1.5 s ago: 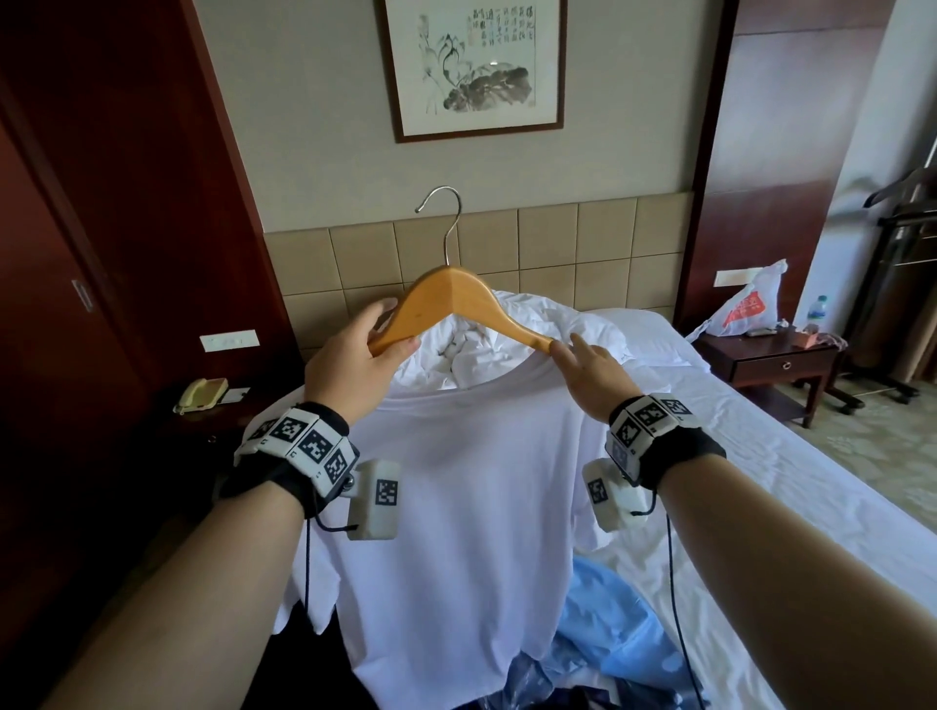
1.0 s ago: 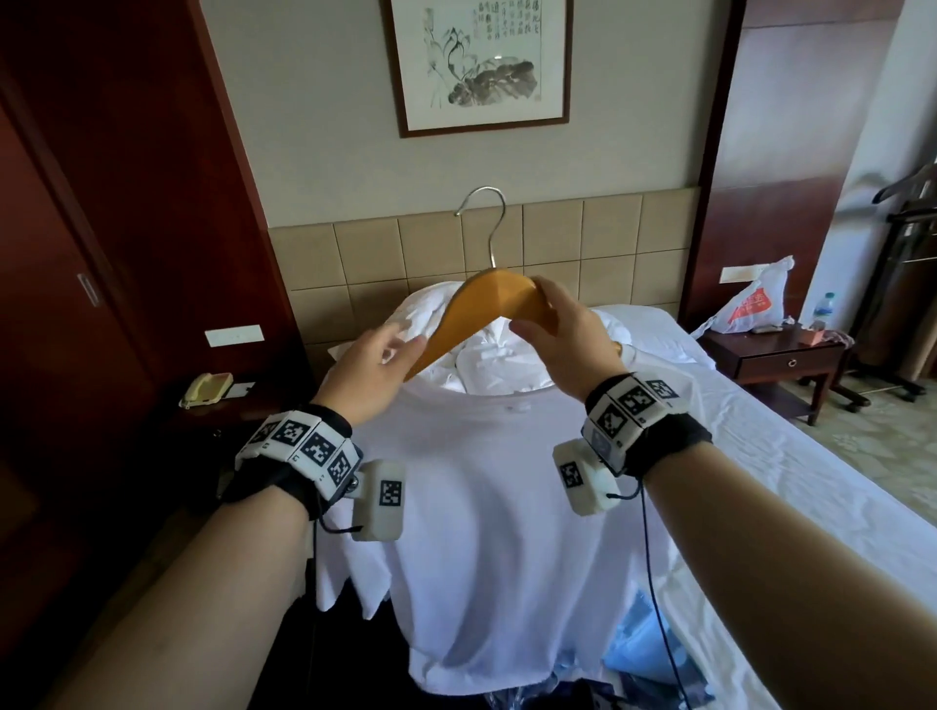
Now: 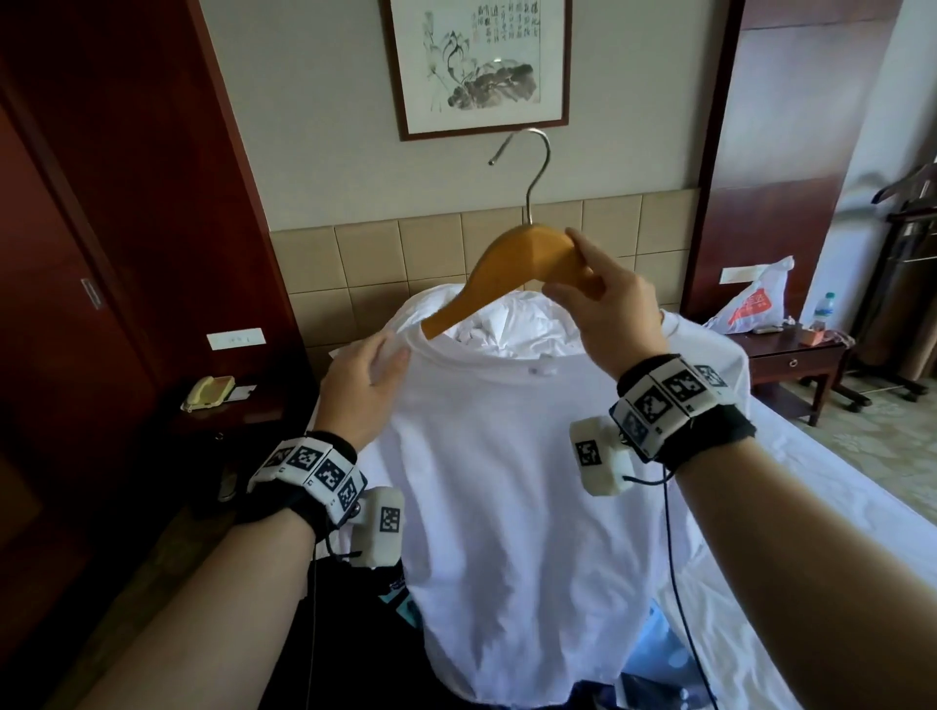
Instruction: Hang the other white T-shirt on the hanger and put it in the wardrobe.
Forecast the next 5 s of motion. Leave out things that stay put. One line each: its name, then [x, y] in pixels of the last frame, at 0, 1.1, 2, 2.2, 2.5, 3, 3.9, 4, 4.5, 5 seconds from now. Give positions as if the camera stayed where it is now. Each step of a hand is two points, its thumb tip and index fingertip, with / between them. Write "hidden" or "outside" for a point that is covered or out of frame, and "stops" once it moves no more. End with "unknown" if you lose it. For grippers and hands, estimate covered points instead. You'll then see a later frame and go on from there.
white T-shirt: [520, 505] [516, 538] [470, 621] [470, 646] [483, 659] [599, 634] outside outside outside hidden
light wooden hanger: [530, 252] [554, 265] [479, 379] [477, 426] [476, 456] [582, 430] [163, 537] [25, 584] outside hidden
left hand: [407, 343]/[401, 343] [364, 362]/[377, 359] [424, 431]/[416, 405] [419, 481]/[410, 443] [424, 511]/[409, 473] [534, 482]/[505, 449] [78, 659]/[28, 614] outside unknown
right hand: [547, 288]/[573, 231] [564, 298]/[596, 243] [498, 417]/[519, 355] [501, 463]/[521, 400] [518, 500]/[521, 449] [633, 475]/[627, 436] [272, 554]/[268, 517] [158, 594]/[164, 543] outside unknown

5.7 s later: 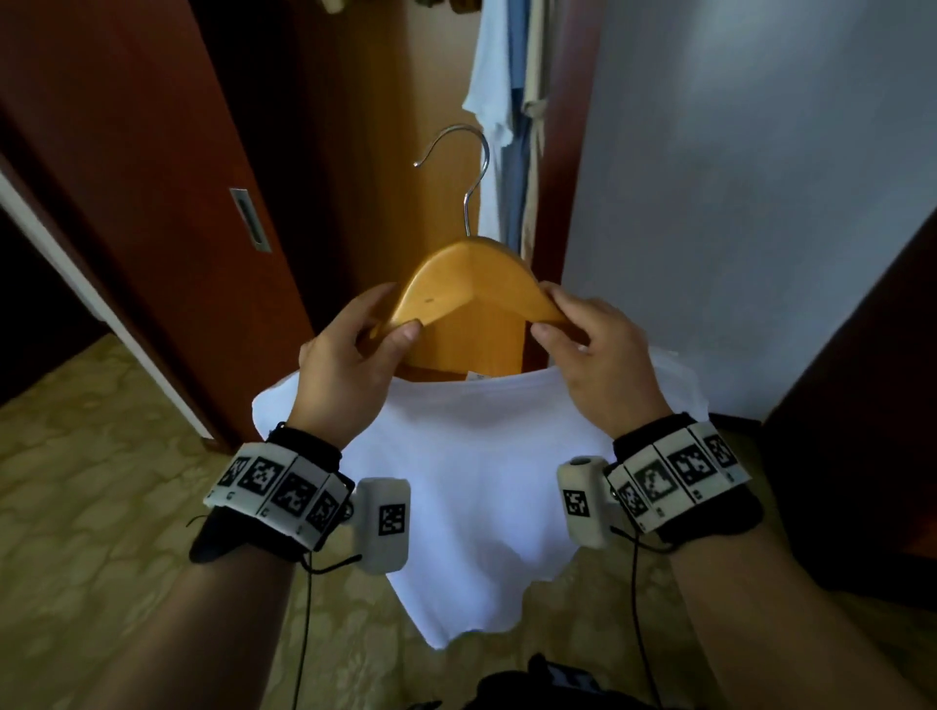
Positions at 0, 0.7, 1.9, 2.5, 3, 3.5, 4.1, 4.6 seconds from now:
white T-shirt: [468, 476] [358, 304] [410, 188] [420, 210] [431, 203] [432, 156] [425, 143] [438, 114]
light wooden hanger: [473, 268] [384, 173] [444, 79] [467, 48] [467, 4] outside outside outside
left hand: [409, 324]/[392, 283] [334, 196]/[344, 180] [436, 105]/[436, 55] [479, 78]/[472, 15] [493, 37]/outside outside outside outside
right hand: [538, 321]/[538, 287] [409, 207]/[430, 195] [460, 132]/[477, 101] [472, 141]/[494, 110] [456, 122]/[481, 83] [433, 71]/[451, 37] [435, 34]/outside outside

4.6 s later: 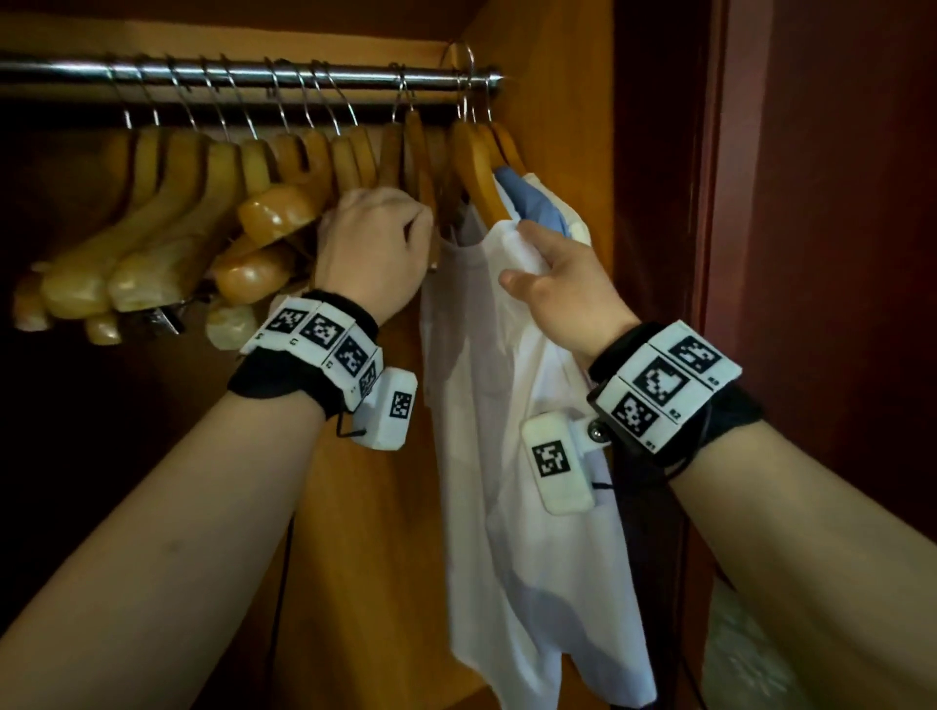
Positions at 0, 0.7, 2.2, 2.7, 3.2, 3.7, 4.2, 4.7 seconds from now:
white T-shirt: [512, 454] [498, 435] [537, 414] [540, 412] [525, 394] [504, 384] [497, 386] [483, 408]
light wooden hanger: [471, 158] [465, 145] [484, 127] [488, 124] [477, 113] [457, 130] [454, 145] [452, 142]
wooden hanger with crossbar: [419, 158] [419, 158] [430, 111] [429, 114] [411, 105] [407, 103] [412, 121] [425, 147]
left hand: [418, 210]/[424, 218] [458, 234]/[466, 221] [407, 178]/[409, 141] [430, 180]/[437, 148] [391, 164]/[405, 134] [412, 156]/[413, 123] [416, 155]/[414, 137] [411, 169]/[414, 170]
right hand: [503, 268]/[520, 217] [485, 224]/[501, 191] [496, 208]/[514, 166] [503, 207]/[519, 166] [494, 192]/[492, 171] [470, 183]/[472, 181] [476, 200]/[474, 193] [440, 122]/[437, 167]

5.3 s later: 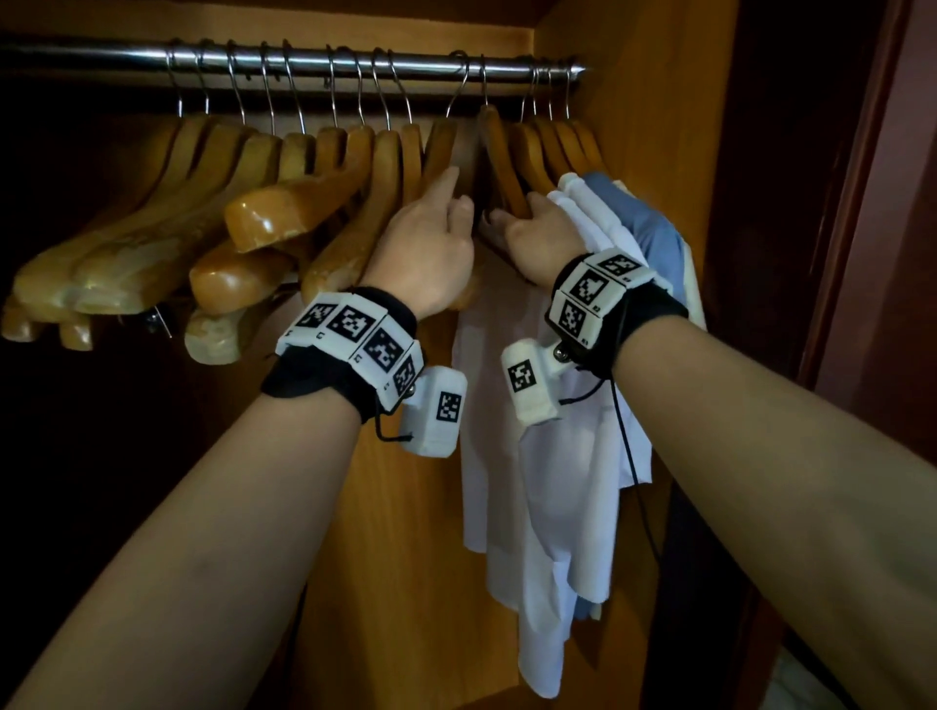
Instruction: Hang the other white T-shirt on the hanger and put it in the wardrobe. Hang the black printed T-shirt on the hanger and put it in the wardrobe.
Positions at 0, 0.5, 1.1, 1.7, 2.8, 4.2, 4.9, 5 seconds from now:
wooden hanger with crossbar: [496, 154] [505, 144] [492, 109] [558, 148] hidden hidden hidden hidden
left hand: [461, 196]/[445, 163] [459, 196]/[447, 174] [462, 192]/[444, 170] [591, 258]/[523, 180] unknown
right hand: [495, 210]/[512, 208] [509, 206]/[532, 184] [530, 189]/[556, 160] [646, 421]/[688, 343] unknown

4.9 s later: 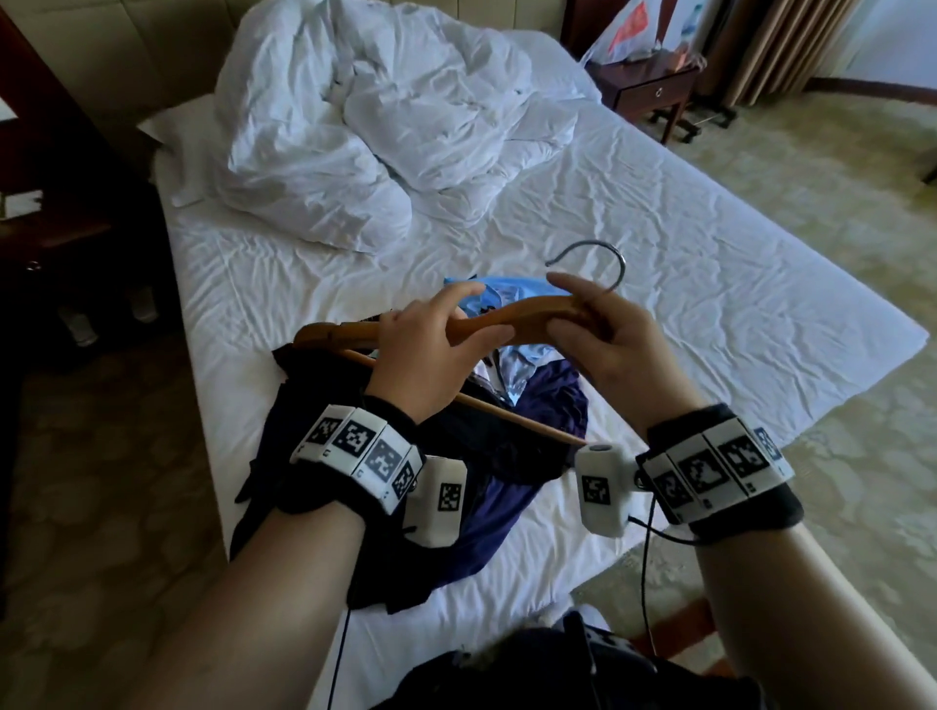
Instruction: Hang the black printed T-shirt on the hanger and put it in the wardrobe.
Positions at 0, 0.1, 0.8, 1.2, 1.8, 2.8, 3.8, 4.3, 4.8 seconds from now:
wooden hanger with crossbar: [542, 318] [557, 302] [559, 266] [508, 304] [479, 350] [493, 346] [508, 196] [608, 97] [613, 148]
black printed T-shirt: [432, 439] [432, 439] [432, 439] [432, 439] [364, 424] [376, 413] [460, 335] [503, 247] [506, 258]
left hand: [512, 320]/[484, 287] [526, 302]/[501, 269] [471, 309]/[444, 298] [431, 383]/[407, 381] [441, 410]/[421, 411] [447, 387]/[441, 378] [445, 273]/[427, 282] [442, 129]/[431, 160] [478, 187]/[471, 178]
right hand: [552, 325]/[548, 278] [560, 303]/[554, 273] [553, 279]/[550, 267] [505, 313]/[500, 312] [475, 365]/[465, 354] [490, 359]/[484, 358] [506, 211]/[499, 206] [576, 97]/[578, 90] [571, 85]/[574, 99]

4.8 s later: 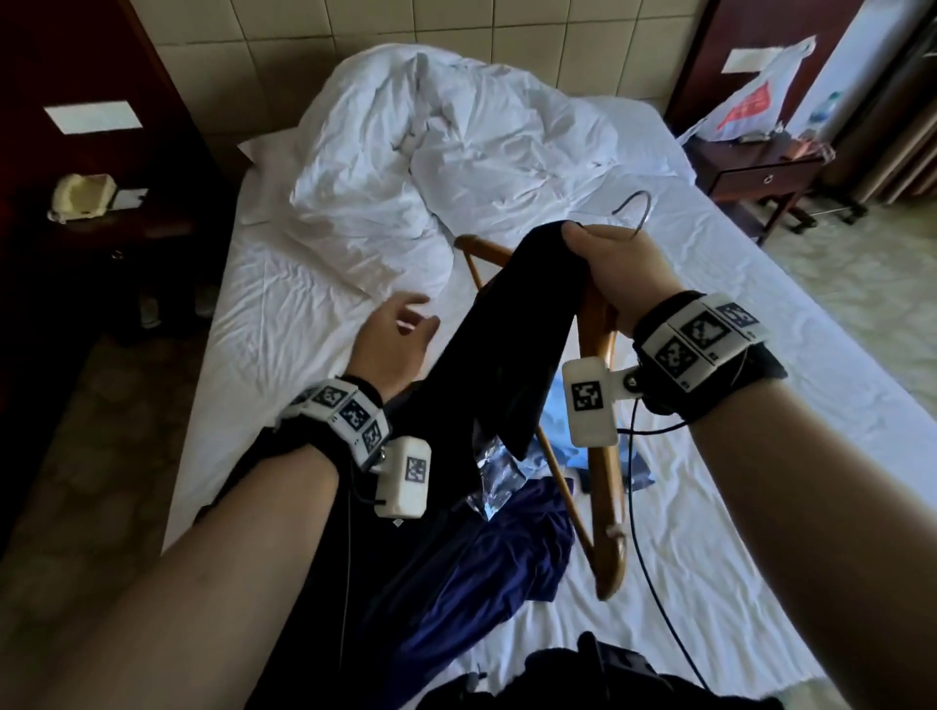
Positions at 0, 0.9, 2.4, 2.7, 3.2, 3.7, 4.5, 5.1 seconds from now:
wooden hanger with crossbar: [596, 315] [563, 277] [604, 274] [654, 287] [551, 246] [584, 260] [579, 352] [536, 245]
black printed T-shirt: [454, 403] [482, 378] [541, 366] [550, 350] [563, 339] [537, 404] [463, 423] [436, 412]
left hand: [436, 317]/[433, 303] [461, 268]/[480, 245] [484, 241]/[495, 198] [442, 203]/[453, 158] [493, 210]/[531, 147] [477, 247]/[485, 252] [386, 199]/[396, 223] [463, 246]/[463, 237]
right hand: [555, 230]/[552, 249] [507, 279]/[520, 272] [578, 276]/[564, 275] [634, 301]/[616, 292] [495, 266]/[509, 262] [548, 270]/[549, 279] [544, 348]/[534, 343] [474, 265]/[483, 241]

